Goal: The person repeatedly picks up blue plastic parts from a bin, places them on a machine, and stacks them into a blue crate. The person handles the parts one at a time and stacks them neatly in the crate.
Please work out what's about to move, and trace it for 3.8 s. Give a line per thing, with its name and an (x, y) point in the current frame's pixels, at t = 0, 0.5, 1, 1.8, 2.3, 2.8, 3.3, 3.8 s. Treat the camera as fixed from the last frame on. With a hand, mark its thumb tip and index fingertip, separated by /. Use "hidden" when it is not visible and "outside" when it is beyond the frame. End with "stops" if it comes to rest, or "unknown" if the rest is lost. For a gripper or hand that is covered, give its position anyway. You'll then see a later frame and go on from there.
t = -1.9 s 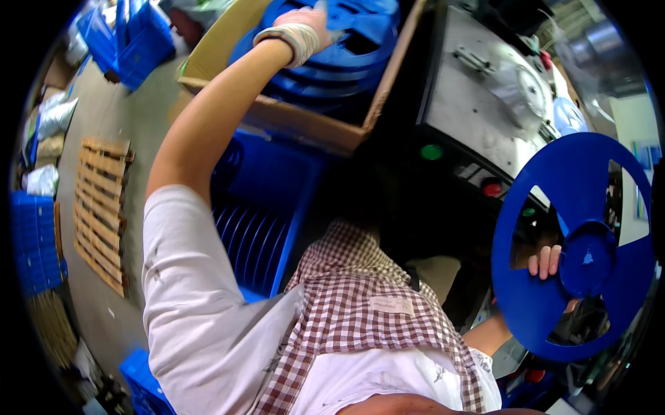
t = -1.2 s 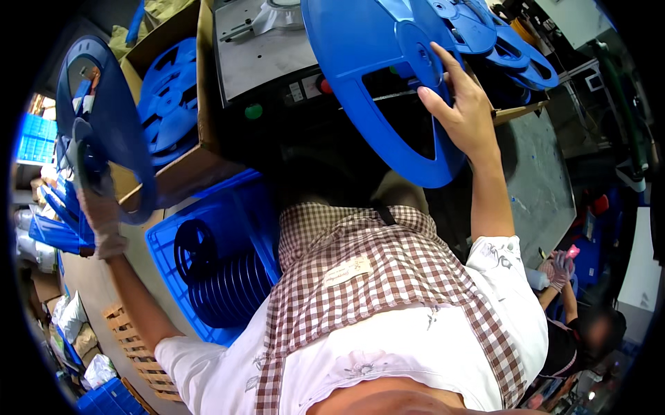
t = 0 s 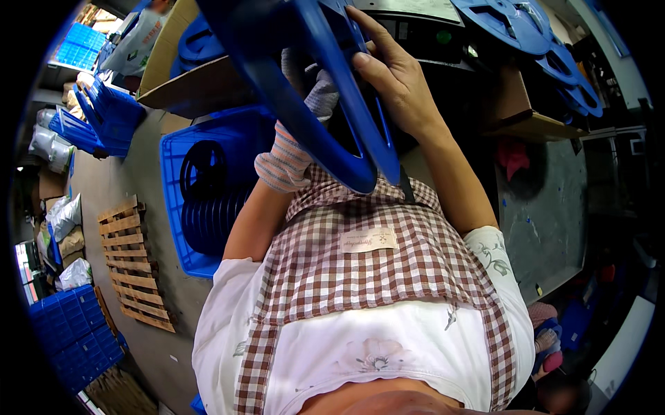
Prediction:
blue plastic reel half with hub: (359, 78) (365, 80) (349, 54) outside outside outside outside outside
blue plastic reel disc: (279, 73) (274, 82) (324, 85) (385, 8) (374, 3) (374, 3) (386, 7) (405, 7)
blue plastic reel half with hub: (504, 16) (504, 16) (504, 16) (504, 16) (504, 16) (521, 28) (582, 83) (595, 202)
left hand: (328, 88)/(310, 42) (335, 96)/(308, 43) (299, 75)/(310, 54) (314, 0)/outside (298, 75)/(267, 43) (303, 33)/(294, 1) (336, 3)/outside outside
right hand: (351, 58)/(355, 13) (358, 61)/(357, 17) (399, 56)/outside outside (464, 83)/(492, 47) (520, 53)/(537, 35) (572, 107)/(579, 96) (570, 216)/(568, 190)

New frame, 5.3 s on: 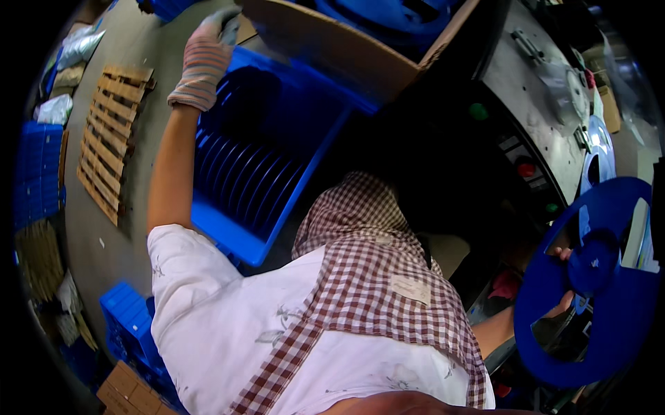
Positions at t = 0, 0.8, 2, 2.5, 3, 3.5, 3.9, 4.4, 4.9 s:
blue plastic reel half with hub: (590, 272) (592, 307) (556, 266) (565, 244) (562, 118) (550, 71) stops
blue plastic reel disc: hidden outside (476, 165) (512, 199) (523, 127) (530, 84) (541, 94) stops
blue plastic reel half with hub: (608, 211) (608, 211) (608, 211) (608, 211) (608, 211) (608, 211) (608, 211) (603, 187) (590, 177)
left hand: (234, 23)/(239, 9) outside (498, 189)/(511, 148) (526, 235)/(540, 150) (500, 57)/(516, 58) (492, 28)/(506, 23) (446, 75)/(450, 28) (439, 66)/(441, 30) (480, 72)/(503, 51)
right hand: (569, 288)/(577, 243) (564, 320)/(570, 285) (530, 223)/(555, 182) (534, 223)/(561, 179) (575, 140)/(584, 110) (561, 73)/(567, 58) (553, 185)/(583, 179) (590, 187)/(602, 183) (586, 197)/(595, 179)

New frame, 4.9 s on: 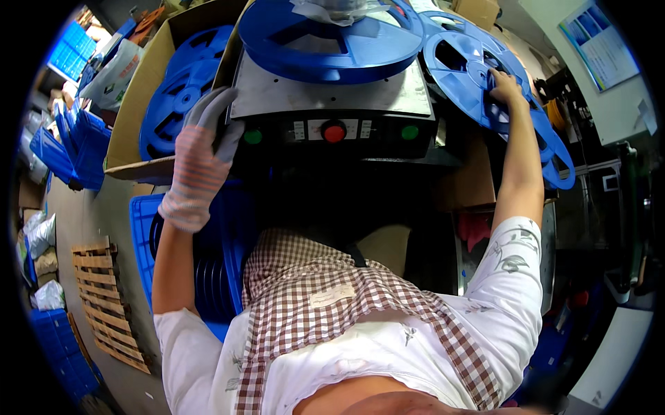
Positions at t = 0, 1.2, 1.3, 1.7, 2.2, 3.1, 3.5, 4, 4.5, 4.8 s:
blue plastic reel half with hub: (332, 29) hidden hidden (175, 247) (159, 252) hidden hidden hidden hidden hidden
blue plastic reel disc: (332, 64) hidden hidden (178, 255) (163, 259) hidden hidden hidden hidden hidden
blue plastic reel half with hub: (475, 75) (547, 217) (542, 191) (514, 163) (531, 166) (551, 182) (298, 147) (358, 165) (325, 165) (296, 160)
blue plastic reel disc: (182, 104) (182, 104) (182, 104) (182, 104) (182, 104) (142, 103) (180, 210) (239, 218) (231, 209) (242, 203)
right hand: (494, 93)/(490, 70) (513, 266)/(502, 209) (510, 258)/(496, 199) (500, 232)/(477, 175) (508, 243)/(488, 178) (526, 241)/(498, 183) (276, 198)/(281, 128) (324, 210)/(329, 138) (318, 206)/(330, 132) (343, 212)/(353, 115)

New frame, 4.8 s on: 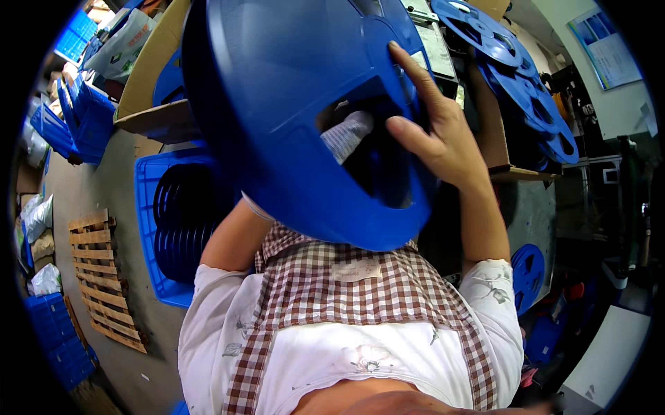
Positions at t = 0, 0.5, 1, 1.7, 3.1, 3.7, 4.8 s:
blue plastic reel half with hub: (327, 99) (335, 76) (340, 73) (362, 100) (443, 102) (363, 101) (370, 1)
blue plastic reel disc: (281, 119) (311, 106) (320, 116) (273, 116) (350, 119) (312, 122) (367, 26)
left hand: (311, 110)/(308, 70) (297, 43)/(292, 26) (312, 59)/(309, 40) (354, 109)/(350, 77) (350, 108)/(343, 70) (314, 107)/(328, 85) (271, 76)/(248, 47)
right hand: (387, 125)/(397, 47) (365, 43)/(357, 17) (364, 90)/(387, 25) (394, 95)/(400, 47) (396, 106)/(395, 61) (416, 109)/(411, 50) (441, 77)/(468, 52)

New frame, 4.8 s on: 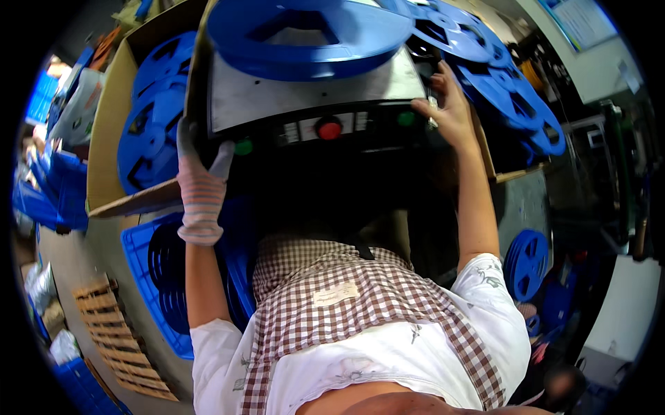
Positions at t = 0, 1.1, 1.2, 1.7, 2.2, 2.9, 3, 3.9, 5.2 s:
blue plastic reel half with hub: (310, 26) (310, 26) (310, 26) (310, 26) (322, 26) (193, 287) (187, 275) hidden hidden
blue plastic reel disc: (310, 60) (310, 60) (310, 60) (310, 60) (327, 58) (196, 296) (191, 283) hidden hidden
blue plastic reel half with hub: (447, 29) (467, 30) (488, 42) (516, 214) (512, 225) (504, 165) (505, 167) (549, 208) (391, 213)
blue plastic reel disc: (156, 135) (156, 135) (156, 135) (156, 135) (156, 135) hidden hidden (158, 149) (308, 233)
left hand: (222, 141)/(189, 116) (260, 198)/(257, 170) (301, 194)/(288, 153) (443, 255)/(460, 233) (295, 47)/(290, 25) (150, 284)/(149, 274) (156, 271)/(158, 264) (171, 142)/(151, 151) (318, 231)/(282, 160)
right hand: (410, 97)/(436, 59) (474, 47)/(489, 31) (495, 62)/(509, 40) (497, 217)/(488, 183) (519, 246)/(485, 220) (527, 199)/(479, 174) (530, 201)/(482, 174) (553, 256)/(519, 205) (357, 226)/(344, 148)

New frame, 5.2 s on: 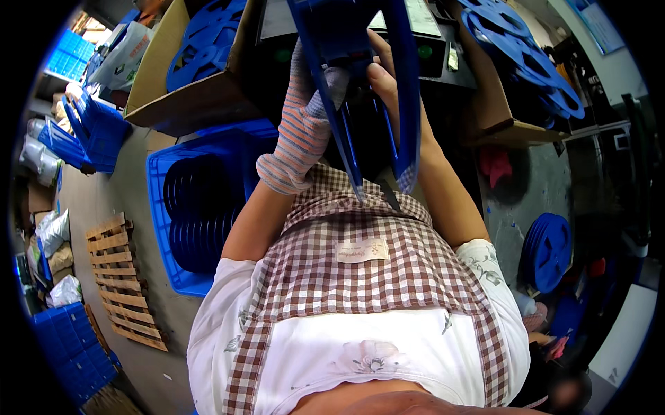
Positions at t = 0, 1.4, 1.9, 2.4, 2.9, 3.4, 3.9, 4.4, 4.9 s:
blue plastic reel half with hub: (400, 78) (373, 80) outside outside stops
blue plastic reel disc: (327, 88) (306, 93) (344, 23) (342, 4) stops
blue plastic reel half with hub: (499, 21) (499, 21) (499, 21) (499, 21) (499, 21) (483, 16) (483, 20) (515, 56) (469, 80)
left hand: (336, 81)/(316, 38) (356, 113)/(350, 82) outside outside (282, 62)/(252, 37) (260, 78)/(251, 60) (258, 115)/(263, 95) (395, 40)/(418, 70) (442, 124)/(450, 107)
right hand: (368, 68)/(364, 31) (368, 85)/(376, 40) outside outside (430, 55)/(450, 31) (472, 23)/(480, 17) (493, 27)/(492, 23) (569, 87)/(564, 73) (516, 150)/(513, 120)

